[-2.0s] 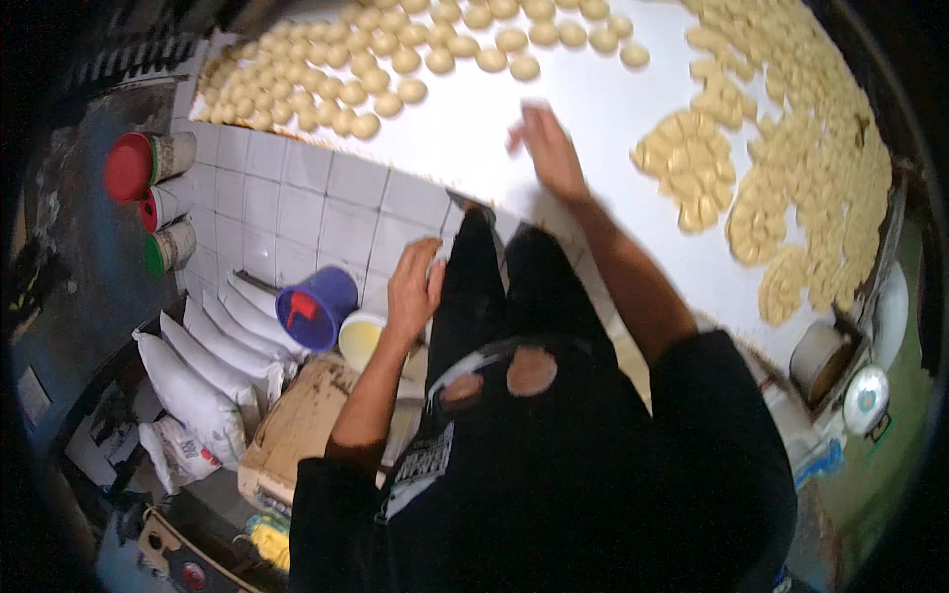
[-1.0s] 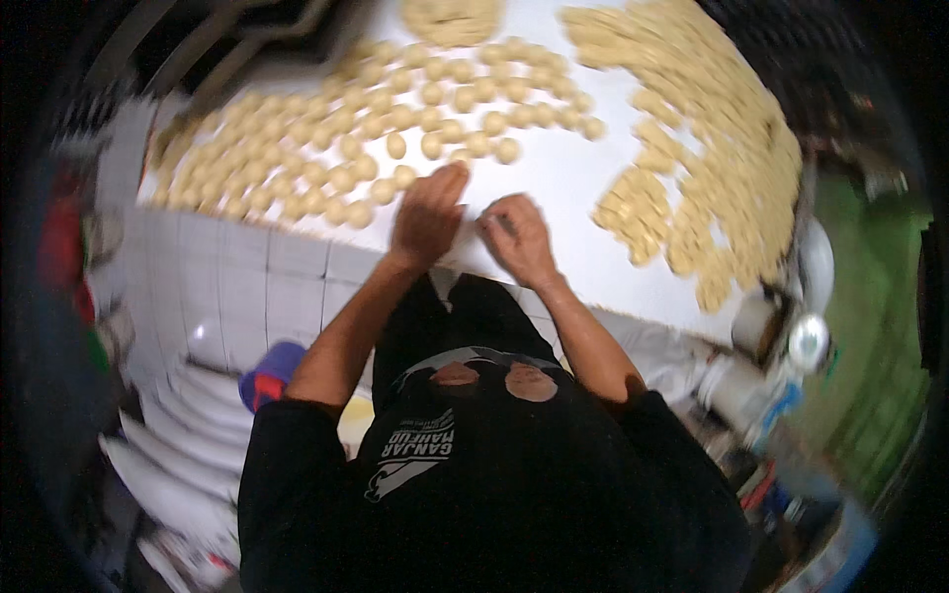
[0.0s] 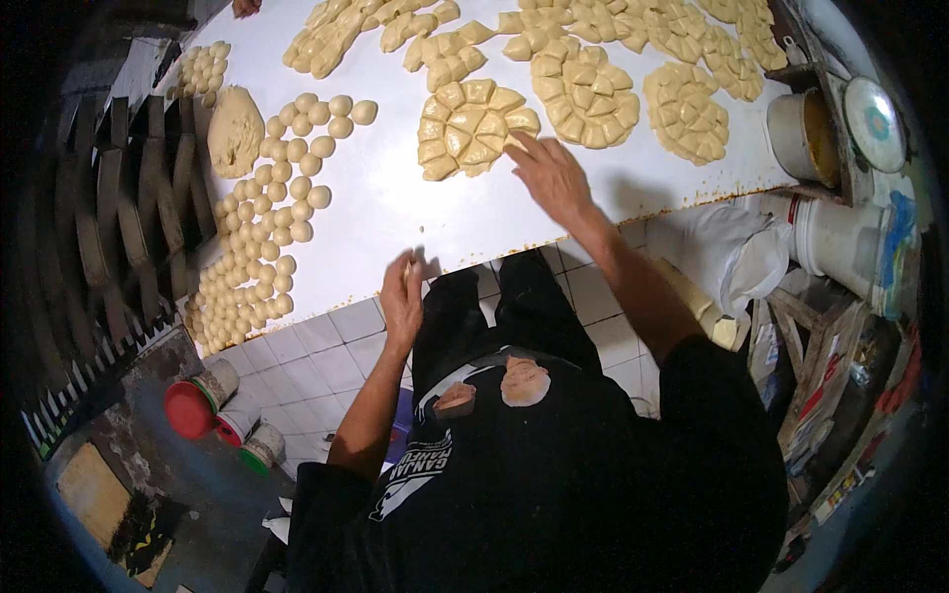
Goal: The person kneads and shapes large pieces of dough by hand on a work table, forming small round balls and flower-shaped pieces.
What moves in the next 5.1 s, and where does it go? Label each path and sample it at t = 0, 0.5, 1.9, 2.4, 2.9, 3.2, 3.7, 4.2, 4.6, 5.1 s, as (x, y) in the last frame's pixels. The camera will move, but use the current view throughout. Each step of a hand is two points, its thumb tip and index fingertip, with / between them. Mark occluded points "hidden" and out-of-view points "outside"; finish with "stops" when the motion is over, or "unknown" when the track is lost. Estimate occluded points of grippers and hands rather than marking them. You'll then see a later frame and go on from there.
small round dough ball: hidden (414, 237) (380, 197) hidden hidden hidden hidden (330, 175) stops
left hand: (422, 266)/(419, 251) (355, 258)/(348, 239) (381, 268)/(371, 262) (261, 183)/(256, 171) (380, 269)/(373, 267) (394, 252)/(384, 251) (376, 246)/(365, 246) (411, 250)/(398, 228) (366, 276)/(352, 258) (367, 319)/(356, 308)
right hand: (520, 172)/(514, 156) (413, 241)/(414, 229) (385, 205)/(388, 196) (314, 182)/(321, 173) (409, 261)/(415, 246) (400, 239)/(407, 226) (404, 221)/(411, 207) (344, 192)/(352, 154) (372, 242)/(376, 227) (395, 234)/(386, 215)

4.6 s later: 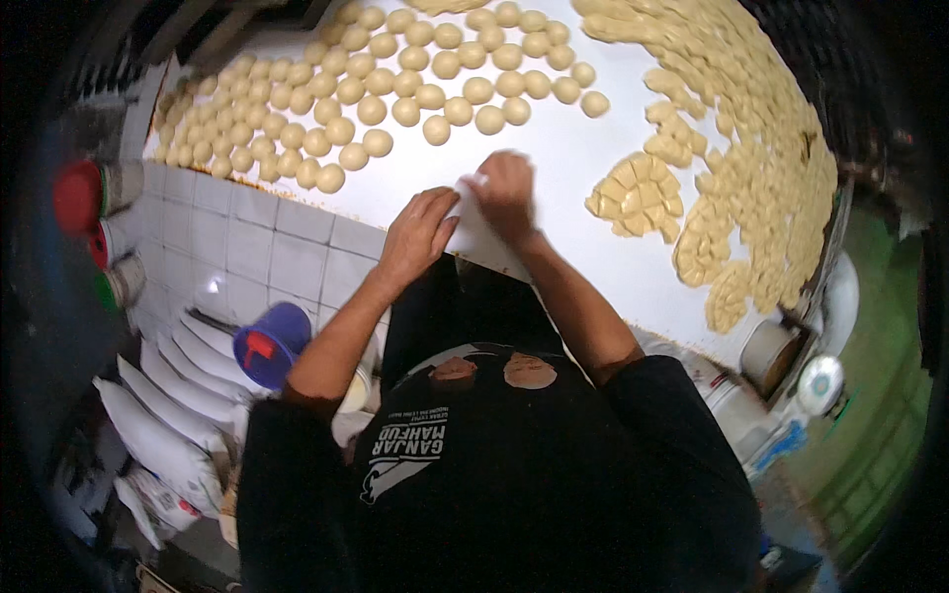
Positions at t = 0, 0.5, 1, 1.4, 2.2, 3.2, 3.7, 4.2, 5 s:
left hand: (448, 226)/(449, 199) (418, 269)/(419, 251) (415, 204)/(408, 168) (514, 229)/(514, 196) (480, 233)/(473, 224) (459, 239)/(456, 229) (458, 194)/(450, 191) (478, 233)/(472, 226) (432, 199)/(424, 192)
right hand: (467, 195)/(487, 187) (508, 213)/(515, 191) (448, 234)/(458, 212) (612, 234)/(623, 221) (621, 214)/(633, 207) (488, 225)/(507, 214) (503, 209)/(521, 198) (499, 221)/(512, 214) (512, 197)/(526, 188)

